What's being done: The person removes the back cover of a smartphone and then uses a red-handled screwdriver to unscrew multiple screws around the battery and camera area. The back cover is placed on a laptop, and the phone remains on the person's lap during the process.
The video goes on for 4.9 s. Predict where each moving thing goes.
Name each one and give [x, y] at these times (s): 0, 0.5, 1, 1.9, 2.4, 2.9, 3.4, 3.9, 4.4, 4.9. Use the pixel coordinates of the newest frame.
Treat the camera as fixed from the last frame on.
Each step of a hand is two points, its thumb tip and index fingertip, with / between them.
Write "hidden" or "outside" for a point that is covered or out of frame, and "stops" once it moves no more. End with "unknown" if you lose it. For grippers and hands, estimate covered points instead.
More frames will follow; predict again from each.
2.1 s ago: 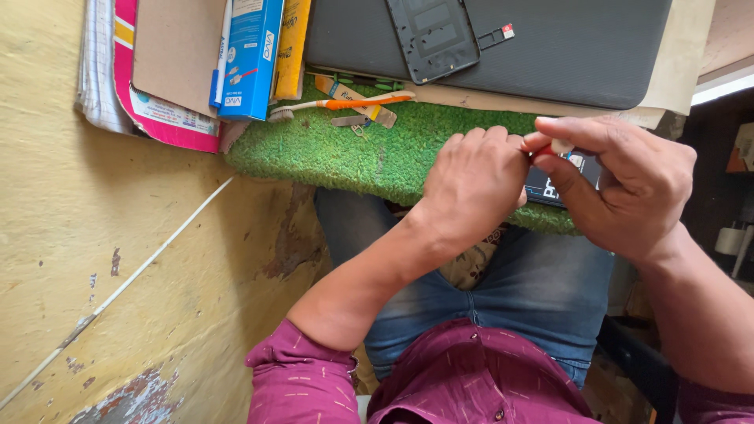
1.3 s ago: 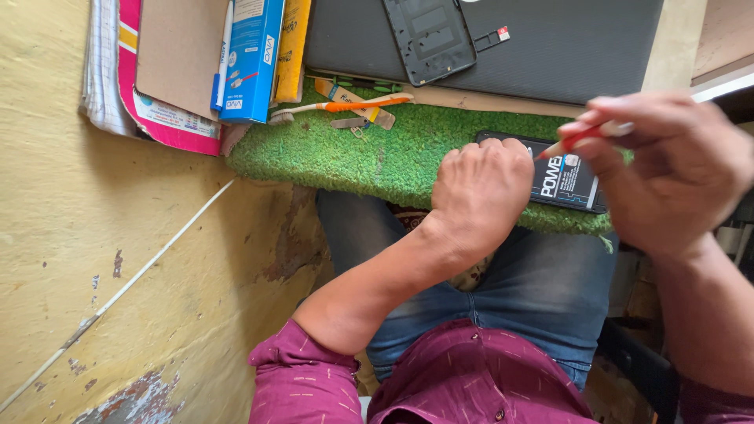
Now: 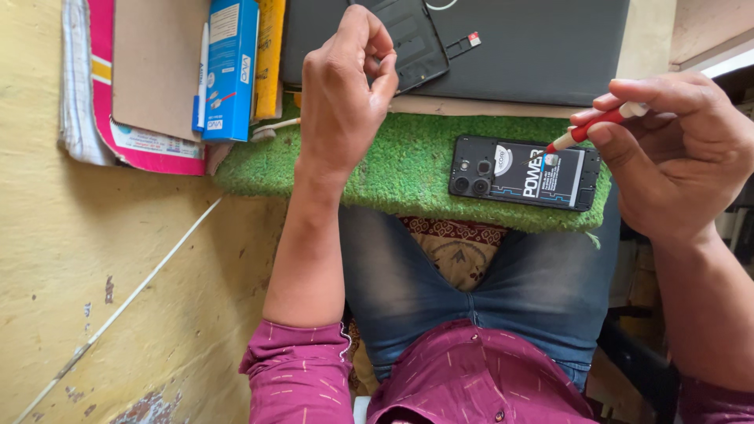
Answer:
red and white screwdriver: [586, 131] [568, 146] [526, 162] [504, 186] [516, 181] [513, 186] [518, 186] [524, 189] [571, 161] [569, 145]
left hand: [390, 52]/[380, 47] [426, 85]/[421, 79] [453, 192]/[450, 150] [464, 200]/[466, 128] [469, 197]/[475, 120] [495, 184]/[499, 169] [506, 181]/[503, 175] [507, 185]/[504, 175] [496, 180]/[497, 178] [489, 180]/[491, 172]
right hand: [602, 122]/[620, 94] [570, 139]/[589, 106] [524, 162]/[534, 129] [499, 186]/[496, 164] [530, 186]/[518, 163] [518, 186]/[511, 166] [539, 181]/[511, 160] [538, 184]/[514, 165] [587, 158]/[607, 123] [584, 133]/[603, 97]

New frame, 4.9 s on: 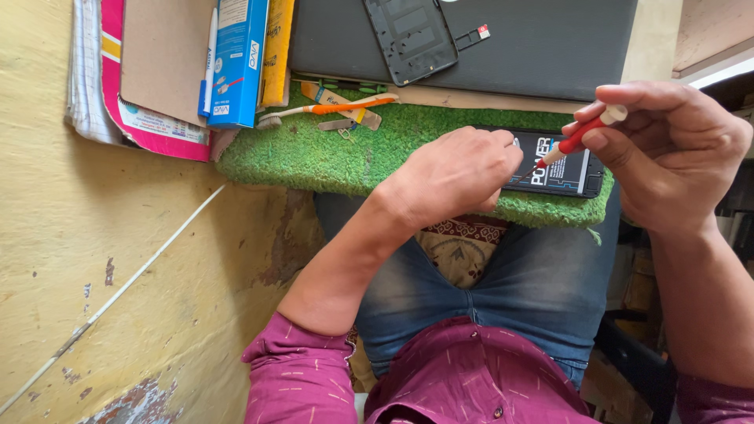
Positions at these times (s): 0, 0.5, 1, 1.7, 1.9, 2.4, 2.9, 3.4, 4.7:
red and white screwdriver: [573, 141] [573, 139] [568, 140] [505, 153] [500, 153] [489, 166] [485, 161] [484, 167] [494, 161]
left hand: [491, 177]/[494, 168] [436, 72]/[435, 74] [401, 44]/[406, 35] [457, 187]/[471, 118] [457, 193]/[474, 123] [459, 190]/[480, 125] [461, 184]/[455, 154] [469, 179]/[464, 160] [473, 166]/[467, 164]
right hand: [589, 130]/[608, 94] [591, 128]/[608, 93] [586, 127]/[603, 97] [507, 154]/[527, 122] [502, 149]/[521, 119] [493, 172]/[485, 141] [485, 177]/[481, 127] [484, 170]/[476, 145] [493, 160]/[500, 128]

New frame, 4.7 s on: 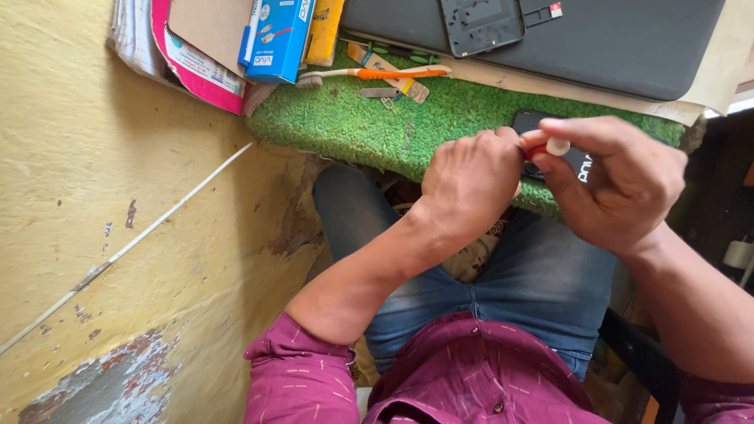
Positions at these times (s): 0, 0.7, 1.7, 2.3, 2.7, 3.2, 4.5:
red and white screwdriver: [540, 151] [543, 143] [618, 116] [609, 97] [586, 100] [561, 112] [547, 104]
left hand: [508, 157]/[502, 155] [503, 162]/[498, 154] [451, 42]/[440, 47] [453, 62]/[454, 59] [478, 116]/[467, 110] [496, 139]/[491, 131] [508, 139]/[503, 125]
right hand: [537, 150]/[552, 117] [535, 145]/[551, 114] [649, 98]/[672, 82] [628, 89]/[660, 63] [592, 95]/[617, 67] [553, 107]/[571, 74] [535, 108]/[545, 72]

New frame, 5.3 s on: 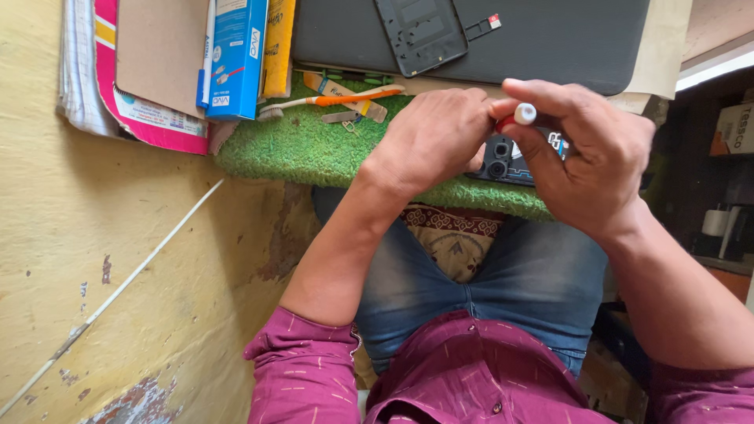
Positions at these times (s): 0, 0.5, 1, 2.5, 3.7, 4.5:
red and white screwdriver: [509, 121] [517, 119] [566, 97] [496, 133] [496, 138] [519, 129]
left hand: [475, 137]/[491, 116] [474, 136]/[481, 127] [472, 140]/[474, 127] [475, 158]/[484, 130] [477, 155]/[476, 142] [478, 154]/[472, 142]
right hand: [507, 123]/[513, 88] [524, 115]/[515, 98] [591, 84]/[588, 64] [499, 144]/[493, 99] [500, 145]/[489, 118] [515, 124]/[530, 86]

